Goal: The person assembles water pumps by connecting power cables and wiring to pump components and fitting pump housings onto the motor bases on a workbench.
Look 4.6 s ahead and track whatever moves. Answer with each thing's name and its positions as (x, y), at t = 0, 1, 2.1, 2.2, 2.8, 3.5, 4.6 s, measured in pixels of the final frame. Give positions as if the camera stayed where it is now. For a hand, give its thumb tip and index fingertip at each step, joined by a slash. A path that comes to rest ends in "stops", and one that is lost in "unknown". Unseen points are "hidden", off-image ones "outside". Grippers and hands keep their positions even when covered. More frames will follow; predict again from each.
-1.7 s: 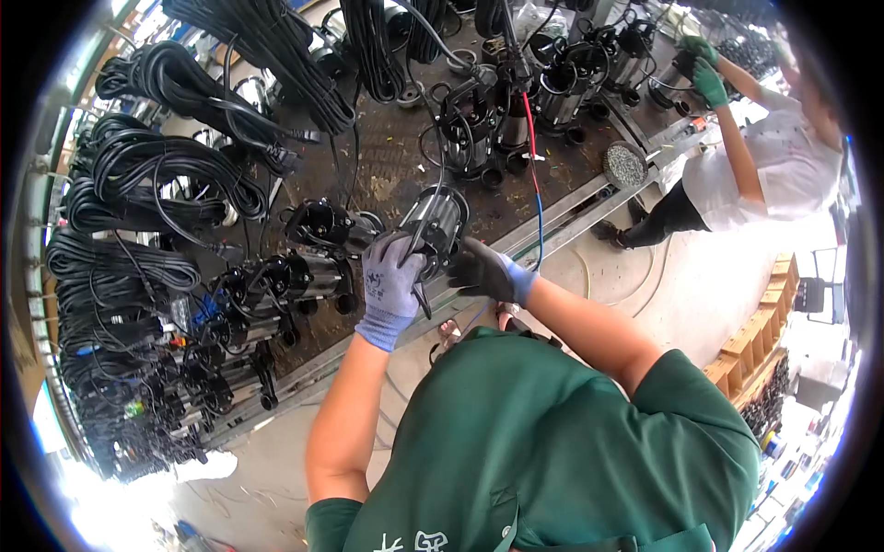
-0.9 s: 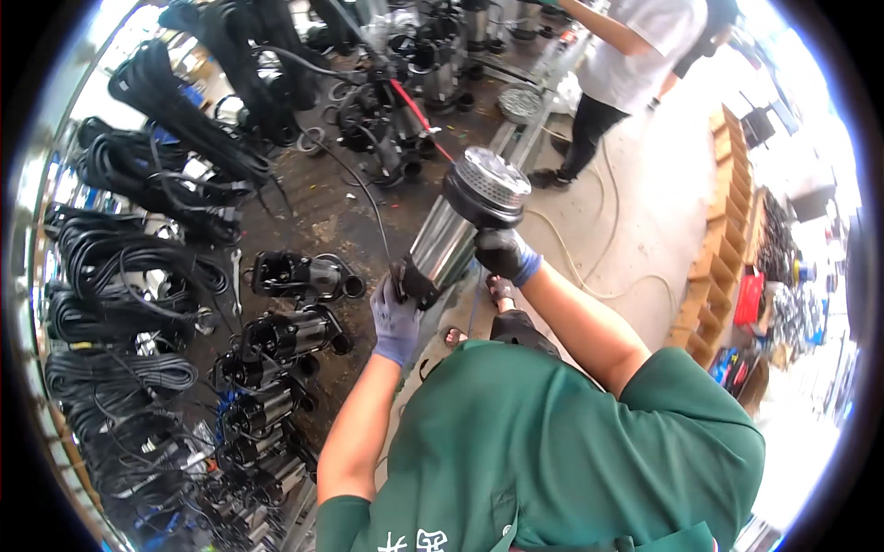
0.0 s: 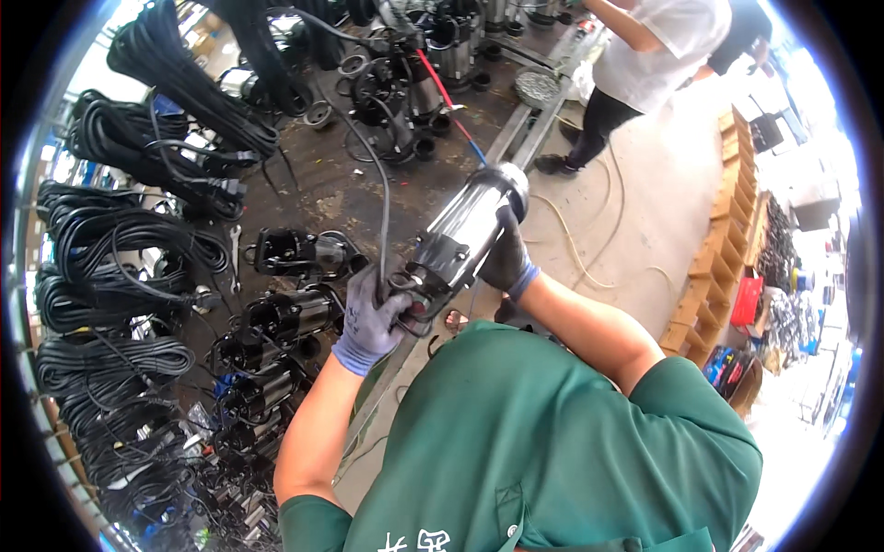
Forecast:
steel and black water pump: (460, 246) (367, 181) (303, 228) (305, 225) (339, 229) (358, 216) (359, 226)
test socket with red and blue wires: (413, 41) (413, 41) (413, 41) (413, 41) (413, 41) (410, 44) (435, 40)
left hand: (410, 312)/(406, 299) (337, 122)/(323, 134) (253, 211)/(255, 219) (255, 211)/(257, 219) (300, 201)/(297, 185) (321, 212)/(304, 180) (426, 164)/(425, 153)
right hand: (502, 206)/(468, 199) (521, 224)/(519, 227) (606, 260)/(605, 273) (607, 260)/(607, 273) (578, 200)/(576, 201) (406, 53)/(393, 57) (443, 49)/(444, 65)

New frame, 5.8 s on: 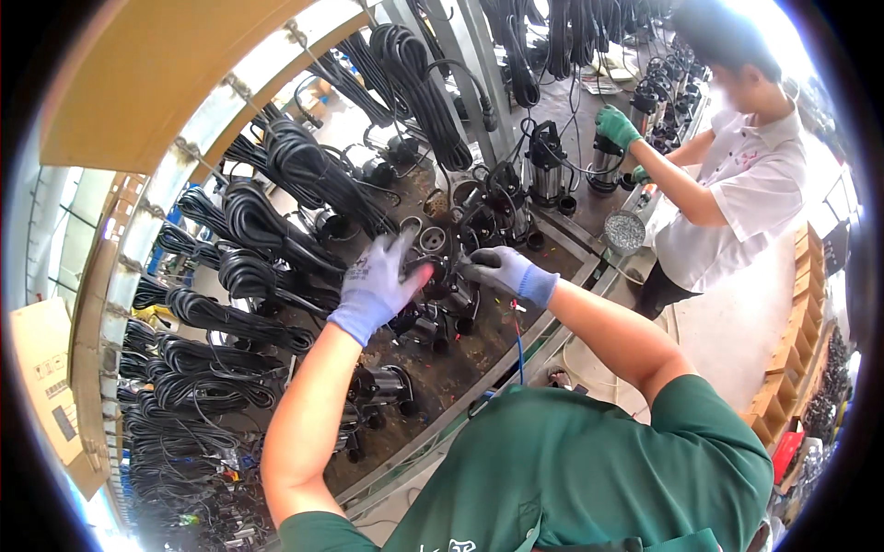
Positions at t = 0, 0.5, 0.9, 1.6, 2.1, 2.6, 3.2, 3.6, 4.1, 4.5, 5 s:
steel and black water pump: (418, 320) (418, 320) (418, 320) (418, 320) (418, 320) (415, 316) (415, 326) (419, 335) (429, 344) (432, 348) (432, 353)
test socket with red and blue wires: (472, 265) (493, 241) (472, 197) (434, 202) (425, 221) (431, 206) (389, 234) (394, 228) (395, 228) (391, 228) (396, 235)
coiled black power cable with plug: (325, 179) (291, 173) (315, 157) (319, 163) (317, 176) (321, 259) (321, 259) (321, 259) (321, 259) hidden hidden
left hand: (421, 264)/(406, 222) (364, 140)/(353, 141) (410, 172)/(413, 164) (404, 197)/(408, 192) (403, 215)/(407, 204) (387, 301)/(376, 292) (387, 318)/(378, 305) (398, 339)/(391, 323) (420, 368)/(419, 347) (433, 381)/(432, 358) (434, 391)/(435, 371)
right hand: (464, 270)/(463, 266) (491, 239)/(488, 249) (462, 199)/(455, 207) (435, 209)/(430, 211) (430, 229)/(428, 230) (476, 233)/(464, 219) (434, 256)/(415, 252) (434, 257)/(424, 251) (433, 257)/(427, 250) (431, 256)/(424, 250) (470, 307)/(459, 277)

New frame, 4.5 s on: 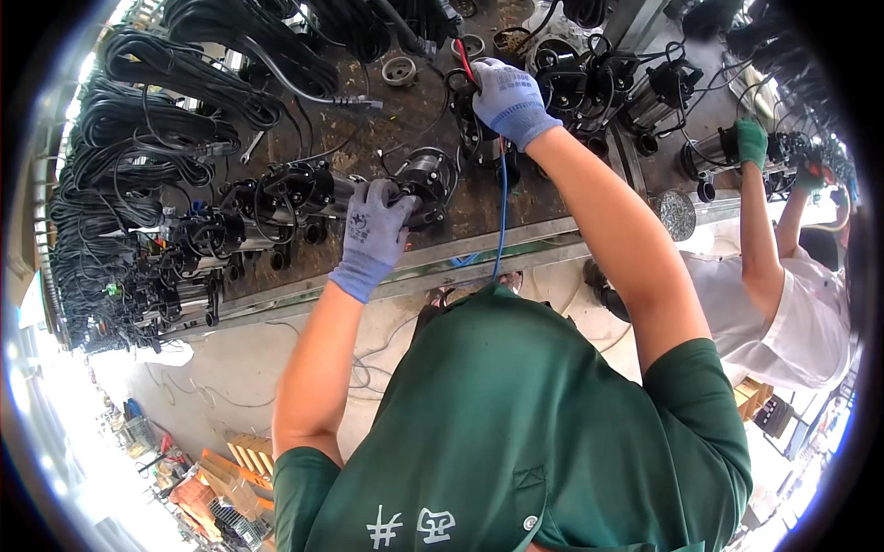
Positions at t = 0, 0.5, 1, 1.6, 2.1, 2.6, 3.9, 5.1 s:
steel and black water pump: (418, 186) (413, 192) (422, 235) (509, 282) (526, 268) (422, 279) (414, 184) (391, 182)
left hand: (400, 227)/(413, 200) (395, 238)/(409, 217) (384, 306)/(392, 302) (430, 300)/(438, 291) (443, 279)/(450, 271) (343, 315)/(345, 307) (436, 113)/(428, 101) (371, 130)/(375, 130)
right hand: (481, 85)/(476, 75) (497, 171)/(509, 130) (448, 214)/(422, 208) (479, 316)/(492, 290) (493, 301)/(521, 274) (461, 271)/(442, 258) (524, 322)/(519, 318) (561, 349)/(558, 349)

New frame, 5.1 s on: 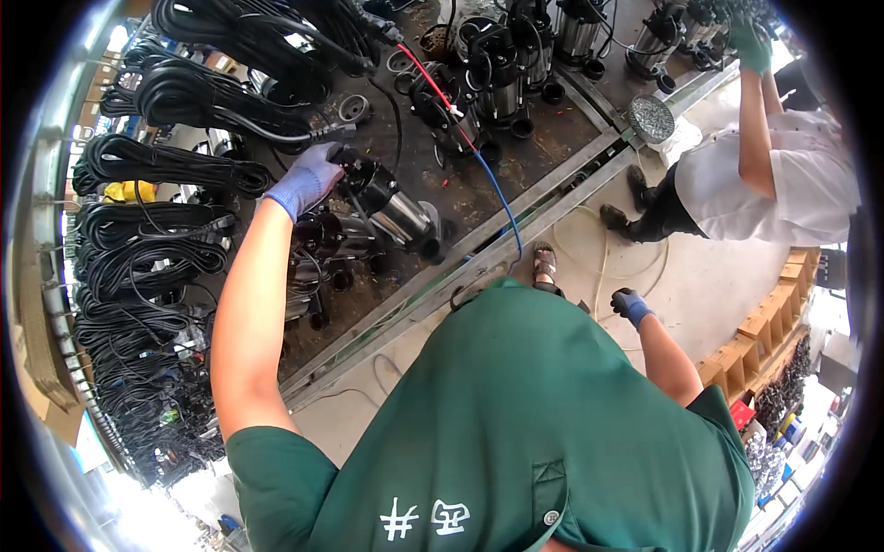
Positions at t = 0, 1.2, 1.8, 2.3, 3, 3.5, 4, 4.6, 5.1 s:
steel and black water pump: (387, 204) (368, 188) stops
test socket with red and blue wires: (391, 36) (391, 36) (391, 36) (391, 36) (391, 36) (382, 39) (450, 19) outside outside
coiled black power cable with plug: (297, 25) (297, 25) (297, 25) (297, 25) (297, 25) (297, 25) outside outside outside
left hand: (348, 165)/(352, 165) (388, 198)/(371, 166) (467, 173)/(469, 158) (434, 168)/(447, 159) (451, 238)/(446, 225) (421, 213)/(412, 204) (420, 44)/outside outside outside
right hand: (613, 294)/(610, 296) (633, 297)/(632, 300) (644, 326)/(645, 327) (633, 297)/(634, 301) (531, 141)/(523, 105) (387, 45)/(373, 51) (431, 25)/(426, 36) outside/(529, 5) outside

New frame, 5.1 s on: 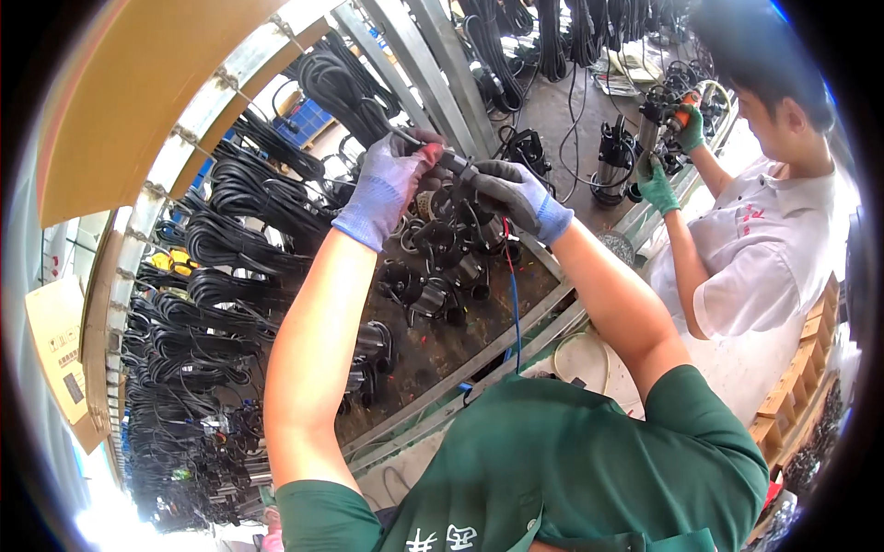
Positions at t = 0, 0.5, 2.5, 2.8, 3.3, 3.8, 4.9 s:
steel and black water pump: (421, 293) (421, 293) (404, 314) (409, 324) (400, 322) stops
test socket with red and blue wires: (471, 177) (453, 192) (442, 226) (440, 228) (439, 225) (459, 180) (499, 184)
coiled black power cable with plug: (348, 99) (355, 112) hidden hidden hidden (387, 135) (376, 109)
left hand: (438, 144)/(437, 140) (429, 172)/(430, 166) (377, 306)/(369, 290) (381, 316)/(383, 294) (392, 337)/(364, 318) (473, 356)/(472, 342) (428, 161)/(368, 148)
right hand: (475, 178)/(463, 176) (460, 198)/(451, 197) (440, 244)/(442, 221) (438, 242)/(440, 225) (442, 240)/(442, 224) (470, 196)/(463, 148) (493, 168)/(487, 164)

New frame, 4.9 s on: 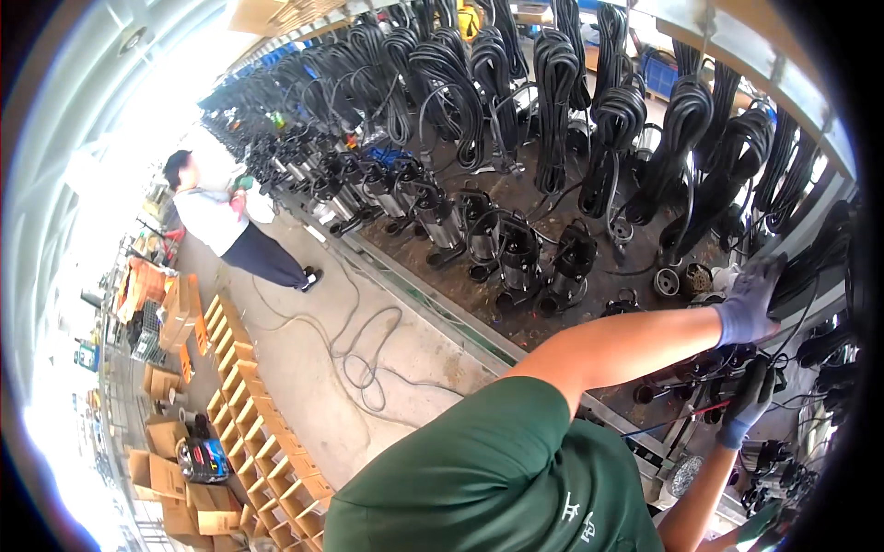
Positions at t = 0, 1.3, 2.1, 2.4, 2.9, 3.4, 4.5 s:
steel and black water pump: (622, 306) (622, 306) (583, 343) (525, 347) (449, 287) (470, 289) (480, 300)
test socket with red and blue wires: (753, 379) (686, 356) (615, 333) (560, 325) (470, 269) (473, 269) (642, 419)
coiled black power cable with plug: (808, 262) (512, 224) (428, 368) (397, 350) (422, 293) (424, 316) (425, 319)
left hand: (770, 315)/(772, 252) (486, 296)/(501, 223) (438, 371)/(435, 368) (395, 346)/(408, 346) (426, 285)/(436, 282) (449, 305)/(444, 289) (461, 263)/(457, 240)
right hand: (762, 367)/(762, 356) (677, 360)/(677, 340) (600, 339)/(602, 333) (547, 334)/(552, 330) (462, 278)/(471, 271) (465, 273)/(474, 265) (653, 397)/(638, 401)

